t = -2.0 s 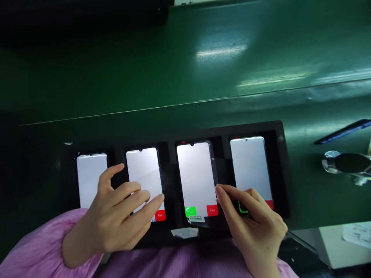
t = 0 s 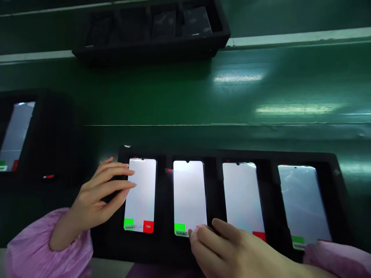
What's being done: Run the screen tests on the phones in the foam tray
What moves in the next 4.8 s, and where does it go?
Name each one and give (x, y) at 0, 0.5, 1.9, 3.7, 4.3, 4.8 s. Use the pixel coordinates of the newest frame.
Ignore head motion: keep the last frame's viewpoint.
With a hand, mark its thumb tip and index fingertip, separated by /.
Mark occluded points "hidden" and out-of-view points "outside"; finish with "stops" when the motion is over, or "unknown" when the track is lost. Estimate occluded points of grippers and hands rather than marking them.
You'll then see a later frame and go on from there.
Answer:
clear screen film with barcode label: (188, 199) (209, 149) (223, 153) (200, 195) stops
clear screen film with barcode label: (140, 195) (140, 195) (140, 195) (134, 198) (154, 146) (155, 150)
left hand: (124, 184)/(134, 184) (130, 189)/(133, 177) (144, 167)/(142, 165) (120, 175)/(129, 177) (122, 160)/(124, 153) (124, 164)/(126, 158)
right hand: (194, 251)/(197, 249) (230, 141)/(226, 140) (244, 161)/(244, 158) (159, 241)/(160, 239) (161, 145)/(163, 144) (163, 163)/(163, 163)

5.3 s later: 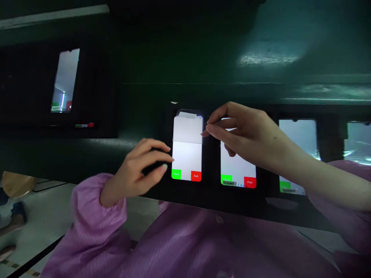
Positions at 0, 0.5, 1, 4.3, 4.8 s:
clear screen film with barcode label: (188, 129) (170, 140) stops
left hand: (165, 161)/(173, 156) (165, 203)/(177, 191) (183, 199)/(187, 184) (183, 147)/(167, 127) (222, 192)/(194, 160)
right hand: (207, 128)/(211, 127) (227, 178)/(213, 176) (367, 228)/(335, 204) unknown

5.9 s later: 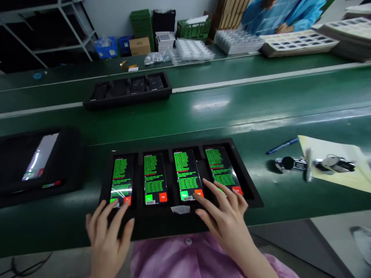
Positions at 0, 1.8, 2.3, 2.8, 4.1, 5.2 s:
black smartphone: (222, 170) (217, 173) (148, 92) (155, 83) stops
left hand: (128, 216)/(129, 202) (86, 181)/(94, 175) (100, 184)/(105, 176) unknown
right hand: (197, 205)/(194, 195) (221, 177)/(221, 165) (134, 79)/(138, 84) (150, 104)/(151, 105) (227, 181)/(217, 174) (219, 190)/(208, 179)

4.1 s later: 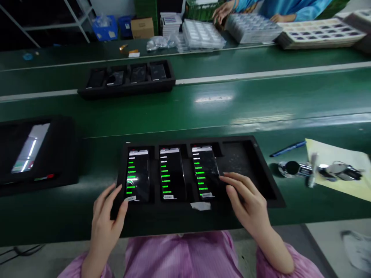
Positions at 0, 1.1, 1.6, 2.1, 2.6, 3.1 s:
left hand: (124, 200)/(121, 185) (132, 198)/(128, 182) (137, 205)/(128, 187) (134, 207)/(131, 190) stops
right hand: (229, 185)/(219, 176) (219, 193)/(209, 181) unknown

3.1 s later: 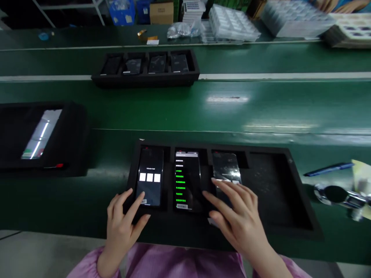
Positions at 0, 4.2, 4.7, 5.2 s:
black foam tray: (32, 137) (6, 132) (44, 97) (99, 48)
left hand: (143, 210)/(143, 195) (51, 150)/(41, 145) (61, 97)/(61, 87) (153, 57)/(154, 47)

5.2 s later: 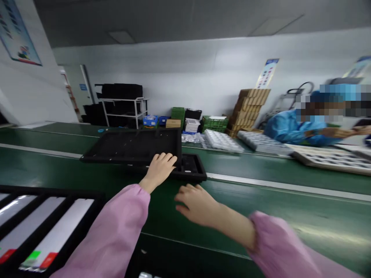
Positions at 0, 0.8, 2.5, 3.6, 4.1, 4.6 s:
black foam tray: (134, 146) (179, 165) stops
left hand: (173, 168)/(175, 162) outside unknown
right hand: (177, 208)/(177, 203) outside outside outside outside outside

